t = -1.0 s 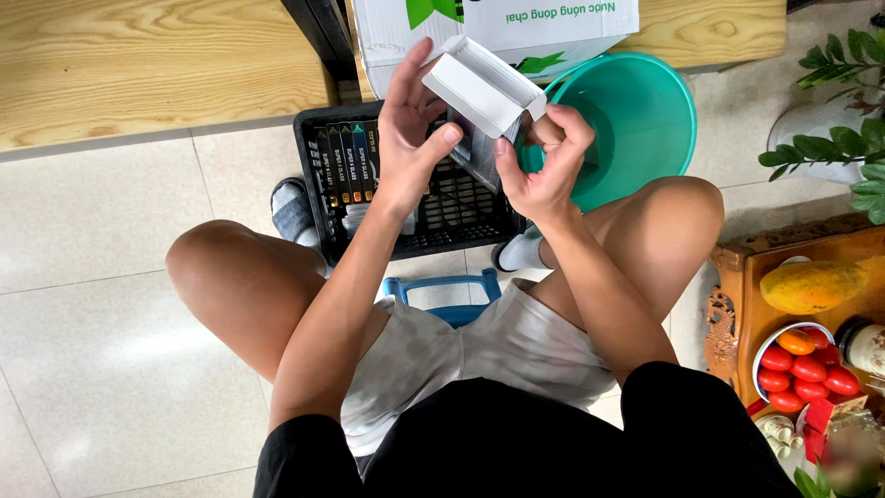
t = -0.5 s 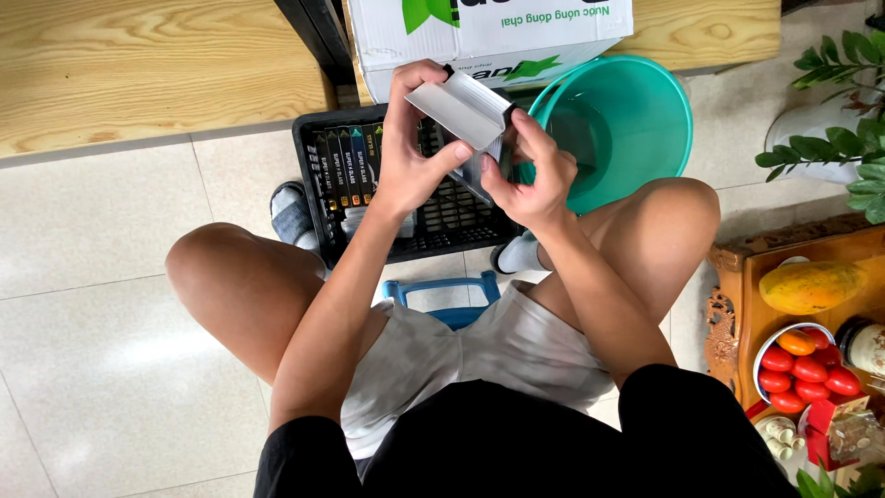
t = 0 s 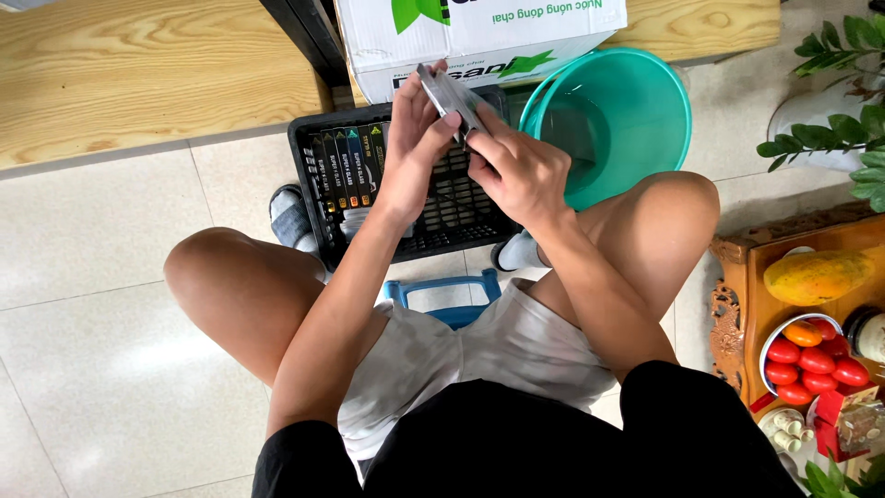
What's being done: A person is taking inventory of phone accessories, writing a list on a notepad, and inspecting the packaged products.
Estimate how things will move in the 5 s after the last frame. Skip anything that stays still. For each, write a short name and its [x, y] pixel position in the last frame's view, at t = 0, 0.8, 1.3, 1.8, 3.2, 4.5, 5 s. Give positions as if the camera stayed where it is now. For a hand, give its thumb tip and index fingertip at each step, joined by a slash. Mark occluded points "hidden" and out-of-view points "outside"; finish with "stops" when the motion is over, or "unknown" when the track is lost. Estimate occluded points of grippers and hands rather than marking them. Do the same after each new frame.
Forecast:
black and silver screen protector box: [454, 108] [477, 131] [474, 167] [458, 129] [452, 135] [441, 127] [439, 121]
left hand: [452, 116]/[435, 71] [461, 140]/[457, 106] [474, 121]/[443, 81] [487, 165]/[472, 90] [478, 161]/[473, 100] [465, 157]/[464, 93] [457, 156]/[459, 90]
right hand: [486, 138]/[472, 135] [455, 158]/[487, 78] [488, 116]/[501, 98] [517, 116]/[513, 108] [492, 130]/[477, 81] [495, 123]/[491, 106] [492, 129]/[490, 109]

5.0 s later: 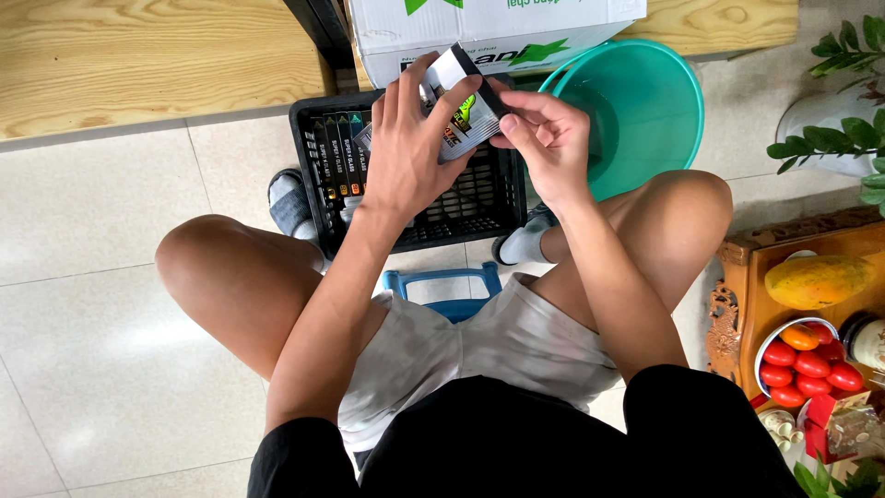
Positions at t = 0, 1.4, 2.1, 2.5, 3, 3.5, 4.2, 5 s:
black and silver screen protector box: [448, 111] [450, 112] [462, 129] [443, 128] [409, 120] [377, 104] [237, 58] [296, 23]
left hand: [466, 148]/[472, 78] [476, 143]/[470, 82] [478, 143]/[480, 92] [456, 107]/[403, 44] [394, 92]/[391, 60] [343, 92]/[282, 34] [336, 126]/[321, 71] [333, 125]/[330, 74]
right hand: [503, 121]/[502, 100] [491, 133]/[487, 108] [477, 130]/[483, 83] [477, 216]/[461, 113] [444, 217]/[448, 114] [446, 151]/[436, 172] [257, 81]/[270, 90] [315, 32]/[315, 43]

